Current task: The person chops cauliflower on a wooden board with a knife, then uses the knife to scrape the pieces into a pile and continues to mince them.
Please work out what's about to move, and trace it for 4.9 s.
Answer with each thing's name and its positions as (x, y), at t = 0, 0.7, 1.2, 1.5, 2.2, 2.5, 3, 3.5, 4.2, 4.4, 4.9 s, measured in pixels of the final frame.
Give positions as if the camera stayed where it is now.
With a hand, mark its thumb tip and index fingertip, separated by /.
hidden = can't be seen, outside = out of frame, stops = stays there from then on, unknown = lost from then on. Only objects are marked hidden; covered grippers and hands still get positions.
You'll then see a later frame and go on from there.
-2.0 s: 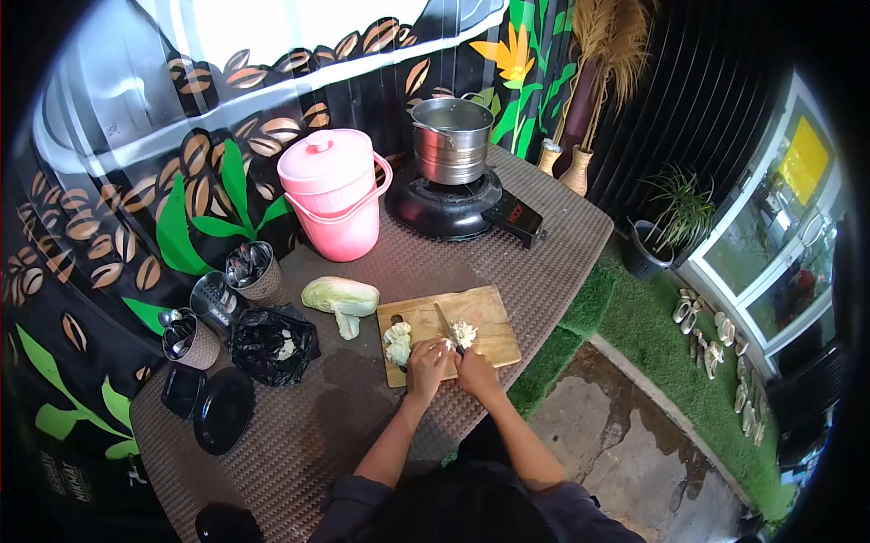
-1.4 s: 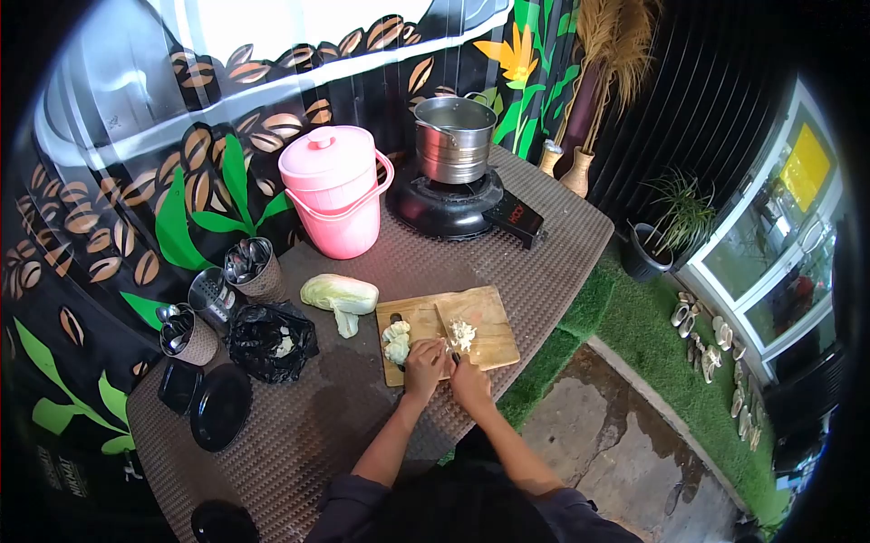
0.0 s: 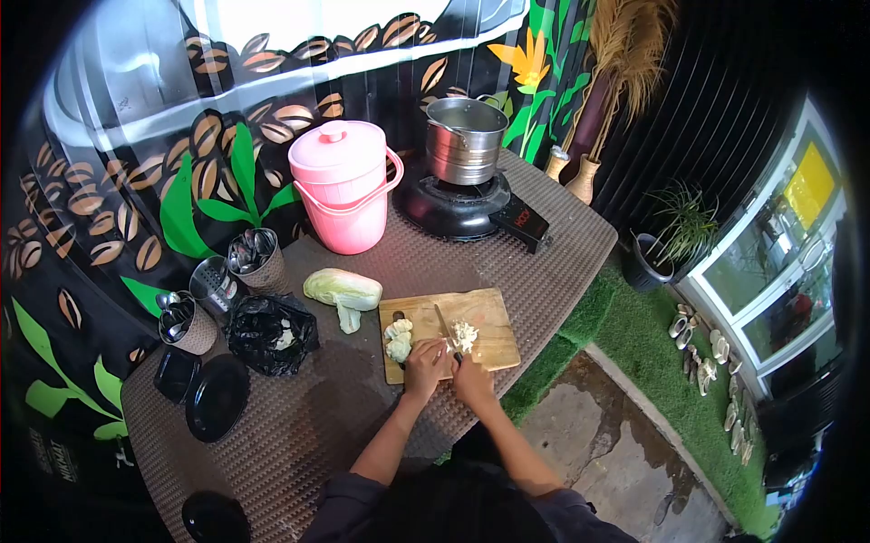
right hand: (450, 361)/(463, 365) (455, 364)/(469, 364) (465, 372)/(478, 374) (461, 361)/(470, 365) (456, 358)/(467, 363) (448, 363)/(461, 364) (448, 356)/(460, 360) (450, 352)/(461, 356) (449, 361)/(461, 363) stops

